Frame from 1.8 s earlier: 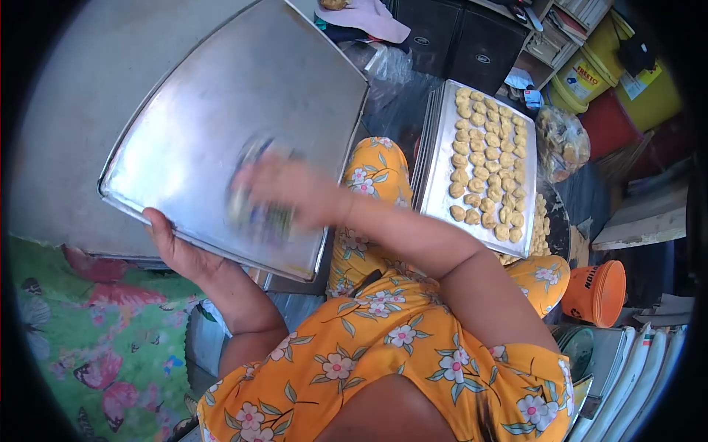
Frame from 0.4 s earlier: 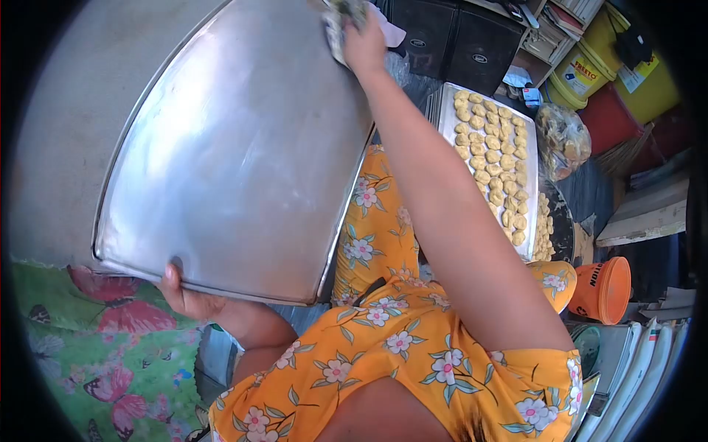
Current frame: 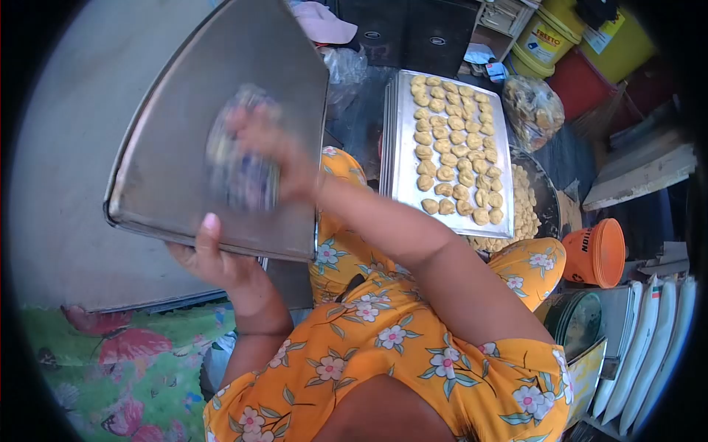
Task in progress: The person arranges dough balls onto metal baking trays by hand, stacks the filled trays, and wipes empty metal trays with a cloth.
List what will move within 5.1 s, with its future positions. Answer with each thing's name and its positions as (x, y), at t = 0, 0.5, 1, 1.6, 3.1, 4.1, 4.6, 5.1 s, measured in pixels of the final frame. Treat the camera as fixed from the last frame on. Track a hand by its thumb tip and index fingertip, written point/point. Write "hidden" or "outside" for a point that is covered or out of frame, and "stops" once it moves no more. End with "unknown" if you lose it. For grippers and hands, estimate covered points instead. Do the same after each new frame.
empty metal baking tray: (227, 133) (455, 130) (461, 146) (449, 146) stops
round multicolored patterned cloth: (243, 149) hidden hidden (428, 132) (245, 164) stops
dark square scouring pad: hidden hidden hidden hidden hidden (434, 227) (444, 83) (484, 130)
left hand: (208, 219)/(163, 190) (470, 262)/(494, 253) (486, 246)/(512, 233) (445, 146)/(419, 113) (306, 69)/(300, 80) (406, 137)/(401, 116) (392, 141)/(395, 115) (399, 148)/(394, 111)
right hand: (254, 168)/(240, 135) (555, 93)/(522, 71) (533, 112)/(521, 110) (444, 106)/(434, 100) (508, 148)/(516, 137) (453, 248)/(433, 222) (443, 94)/(439, 76) (485, 137)/(481, 118)

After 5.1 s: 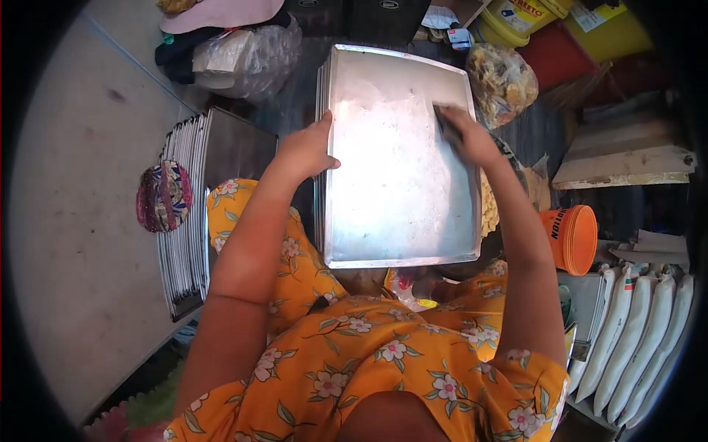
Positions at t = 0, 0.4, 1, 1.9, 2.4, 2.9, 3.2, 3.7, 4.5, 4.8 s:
round multicolored patterned cloth: (164, 197) (164, 197) (164, 197) (164, 197) (164, 197) (165, 212) (138, 278) (388, 219) (357, 85) (464, 84)
dark square scouring pad: (447, 126) (413, 212) (381, 205) (444, 160) (359, 212) (214, 148) (169, 218) hidden hidden hidden
left hand: (333, 163)/(324, 111) (332, 166)/(325, 113) (314, 179)/(311, 128) (329, 185)/(322, 131) (249, 142)/(236, 112) (168, 211)/(158, 207) (126, 288)/(127, 280) (314, 190)/(311, 188) (344, 181)/(317, 151) (334, 176)/(312, 150)
right hand: (448, 135)/(444, 110) (430, 228)/(412, 200) (382, 222)/(368, 190) (443, 173)/(443, 144) (369, 234)/(349, 202) (213, 137)/(218, 127) (156, 194)/(166, 151) (376, 250)/(361, 219) (335, 94)/(333, 70) (455, 77)/(466, 67)

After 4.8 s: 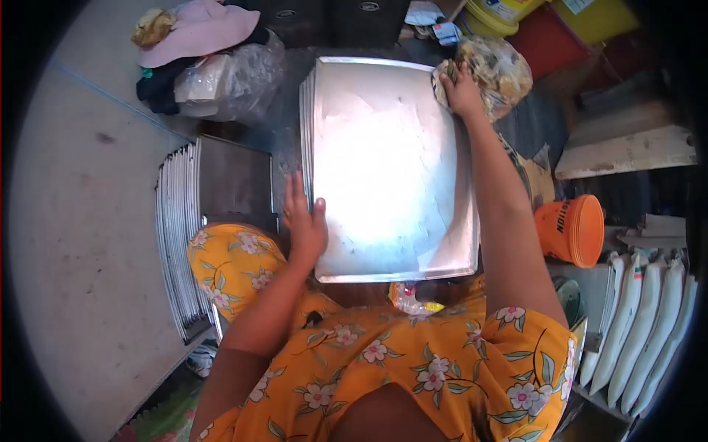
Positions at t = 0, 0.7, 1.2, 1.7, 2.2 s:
round multicolored patterned cloth: (451, 84) (351, 303) (374, 158) (462, 273) (459, 288)
left hand: (321, 199)/(297, 175) (320, 193)/(311, 169) stops
right hand: (441, 78)/(451, 65) (344, 318)/(340, 296) (351, 177)/(357, 146) (447, 290)/(457, 265) (459, 292)/(467, 275)

